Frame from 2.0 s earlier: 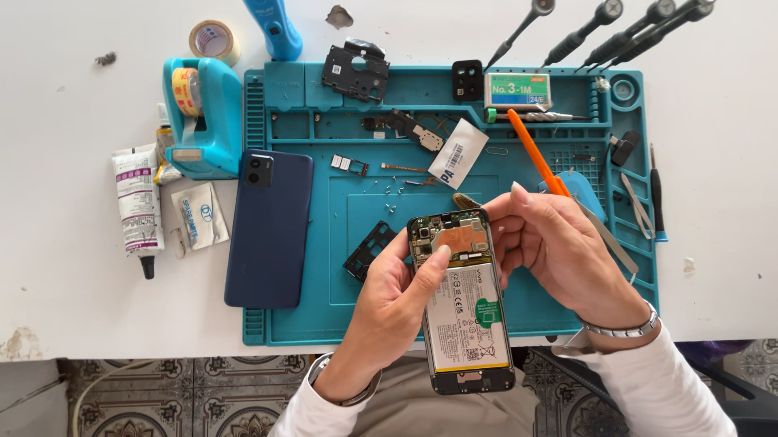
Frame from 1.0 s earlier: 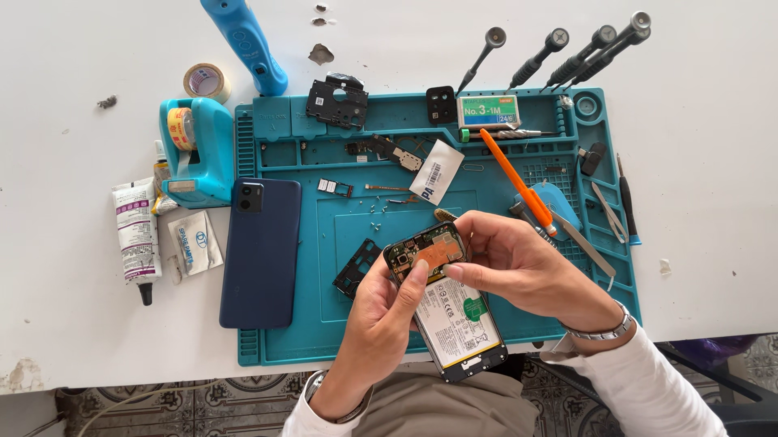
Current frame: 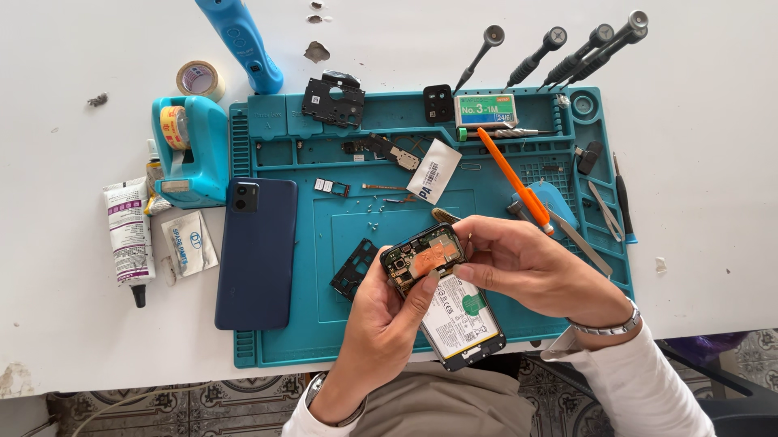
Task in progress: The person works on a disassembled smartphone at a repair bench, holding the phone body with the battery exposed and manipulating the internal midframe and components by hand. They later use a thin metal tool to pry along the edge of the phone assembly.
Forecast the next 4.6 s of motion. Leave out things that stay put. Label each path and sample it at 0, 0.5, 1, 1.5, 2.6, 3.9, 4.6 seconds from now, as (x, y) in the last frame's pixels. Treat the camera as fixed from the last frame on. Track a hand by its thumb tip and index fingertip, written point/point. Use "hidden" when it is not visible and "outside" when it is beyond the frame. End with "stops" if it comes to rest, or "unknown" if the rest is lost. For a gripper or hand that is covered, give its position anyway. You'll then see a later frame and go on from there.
opened phone body with battery: (445, 299) (440, 292) (439, 291) (440, 291) (439, 289) (420, 305) (425, 302)
motherboard with copper foil: (424, 257) (415, 246) (414, 245) (415, 247) (418, 245) (419, 255) (424, 248)
left hand: (431, 281)/(431, 263) (412, 271)/(419, 245) (414, 273)/(418, 245) (419, 275)/(419, 246) (447, 296)/(428, 248) (418, 277)/(425, 250) (419, 275)/(426, 252)
right hand: (463, 272)/(441, 240) (442, 285)/(432, 267) (439, 297)/(441, 281) (442, 301)/(440, 283) (475, 229)/(474, 211) (425, 273)/(406, 242) (410, 258)/(412, 241)

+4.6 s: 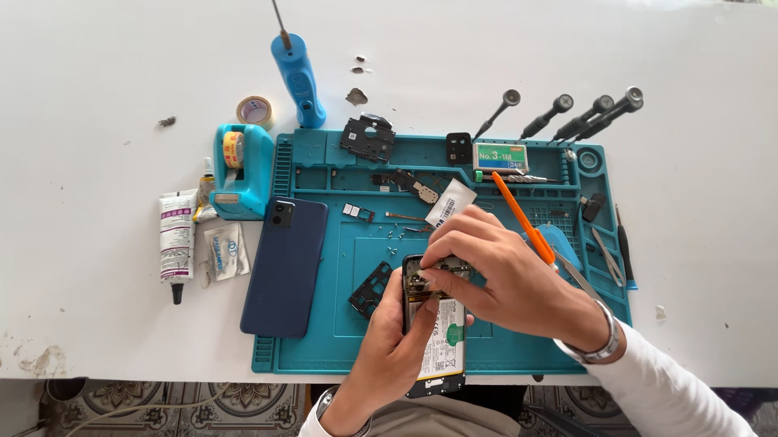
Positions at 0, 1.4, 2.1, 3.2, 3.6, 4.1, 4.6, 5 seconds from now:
motherboard with copper foil: (439, 276) (435, 272) (427, 269) stops
left hand: (431, 301)/(440, 280) (427, 298)/(435, 278) (421, 290)/(433, 278) (423, 296)/(432, 276) (423, 294)/(432, 279) (417, 289)/(427, 277) stops
right hand: (426, 282)/(429, 267) (438, 305)/(427, 265) (437, 299)/(428, 273) (435, 302)/(425, 278) (435, 299)/(422, 277) (441, 307)/(414, 268) (441, 297)/(411, 280) (455, 298)/(418, 276)

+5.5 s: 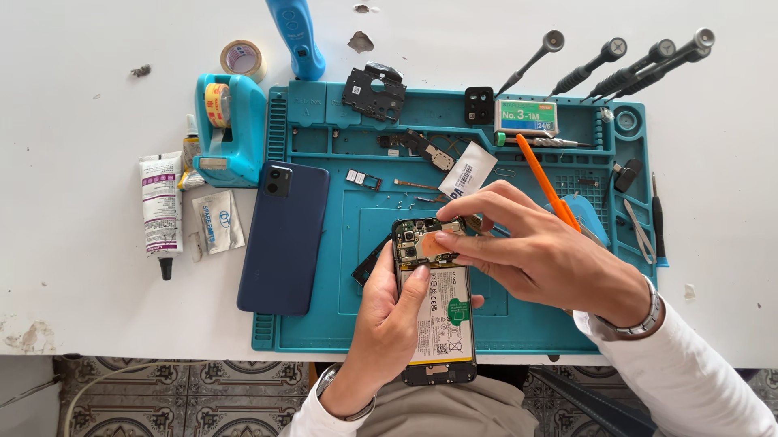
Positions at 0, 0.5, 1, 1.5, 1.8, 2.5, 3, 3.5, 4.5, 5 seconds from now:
left hand: (422, 266)/(438, 246) (426, 263)/(437, 243) (443, 263)/(443, 244) (444, 268)/(443, 242) (442, 264)/(439, 240) (413, 254)/(431, 236) (418, 260)/(430, 239) (426, 268)/(412, 229) (413, 261)/(415, 210) (418, 265)/(417, 212)
right hand: (471, 266)/(431, 249) (465, 269)/(435, 246) (461, 279)/(442, 252) (471, 281)/(448, 251) (471, 281)/(451, 247) (468, 263)/(448, 234) (469, 276)/(447, 242) (462, 264)/(450, 236) (465, 280)/(445, 230) (470, 277)/(462, 243)

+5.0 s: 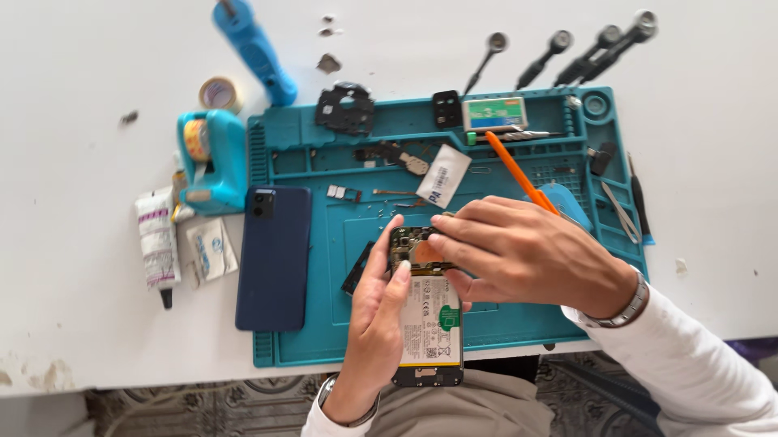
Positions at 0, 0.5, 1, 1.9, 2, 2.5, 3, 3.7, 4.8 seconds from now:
motherboard with copper foil: (424, 249) (418, 250) (419, 250) (414, 247) (412, 248) (412, 245) (416, 236) (430, 196) (442, 182)
left hand: (402, 269)/(399, 217) (395, 271)/(389, 222) (396, 271)/(387, 221) (387, 260)/(389, 219) (388, 261)/(388, 220) (395, 267)/(410, 240) (410, 266)/(419, 232) (412, 275)/(395, 221) (397, 268)/(404, 222)
right hand: (455, 275)/(440, 243) (436, 277)/(434, 233) (431, 280)/(433, 229) (434, 265)/(414, 244) (434, 267)/(415, 246) (438, 269)/(419, 246) (441, 257)/(428, 230) (447, 198)/(448, 191) (470, 186)/(457, 187)

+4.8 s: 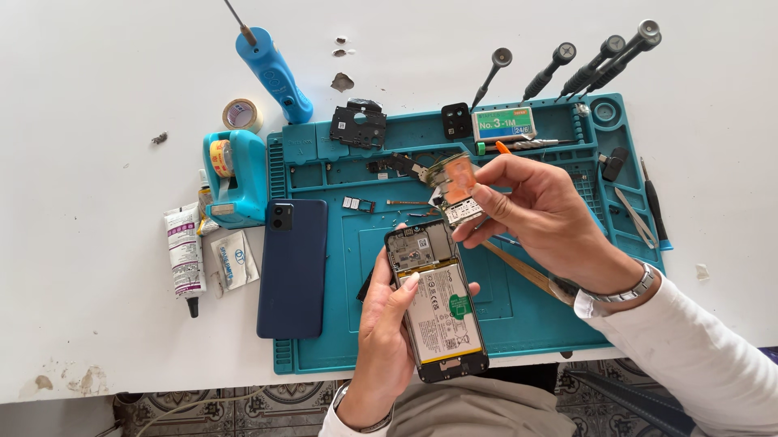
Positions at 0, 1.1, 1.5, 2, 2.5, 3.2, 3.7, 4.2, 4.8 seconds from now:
opened phone body with battery: (436, 301) (450, 298) (449, 298) (445, 296) (437, 298) (437, 302) (439, 303) (450, 312) (429, 305)
motherboard with copper foil: (455, 191) (447, 226) (437, 247) (441, 236) (438, 249) (448, 246) (456, 247) (472, 246) (487, 196)
left hand: (412, 276)/(419, 231) (445, 326)/(412, 249) (441, 328)/(388, 244) (436, 324)/(388, 241) (380, 291)/(406, 259) (384, 287)/(408, 260) (386, 287)/(415, 265) (405, 286)/(430, 255) (357, 285)/(383, 231)
right hand: (483, 194)/(469, 196) (465, 243)/(491, 236) (452, 267)/(482, 261) (457, 257)/(479, 249) (440, 280)/(462, 268) (449, 284)/(456, 233) (452, 286)/(462, 225) (480, 278)/(467, 206) (511, 185)/(491, 177)

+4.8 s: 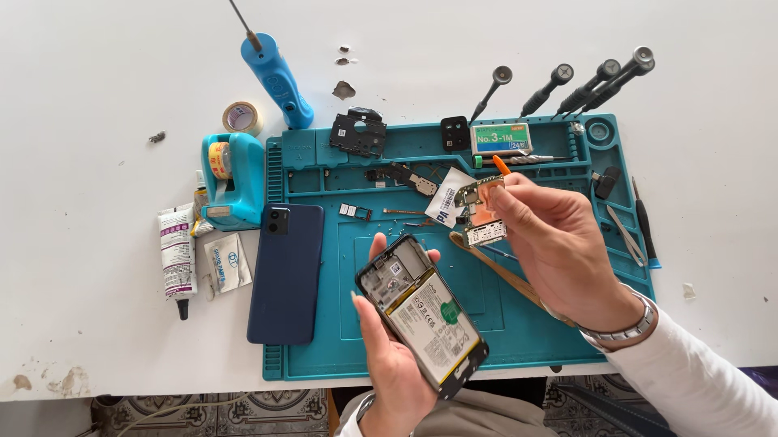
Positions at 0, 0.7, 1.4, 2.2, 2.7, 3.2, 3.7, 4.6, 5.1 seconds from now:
motherboard with copper foil: (483, 210) (420, 270) (388, 304) (388, 303) (388, 300) (383, 297) stops
left hand: (351, 294)/(379, 240) (342, 317)/(391, 260) (341, 317)/(375, 263) (340, 317)/(376, 260) (340, 311)/(393, 250) (373, 320)/(396, 258) (357, 311)/(390, 254) (338, 308)/(384, 253) (336, 306)/(384, 250)
right hand: (507, 200)/(487, 191) (436, 281)/(435, 260) (419, 338)/(395, 310) (424, 343)/(392, 311) (414, 339)/(387, 312) (420, 334)/(393, 308) (417, 339)/(419, 311) (416, 360)/(399, 331) (414, 383)/(398, 330)

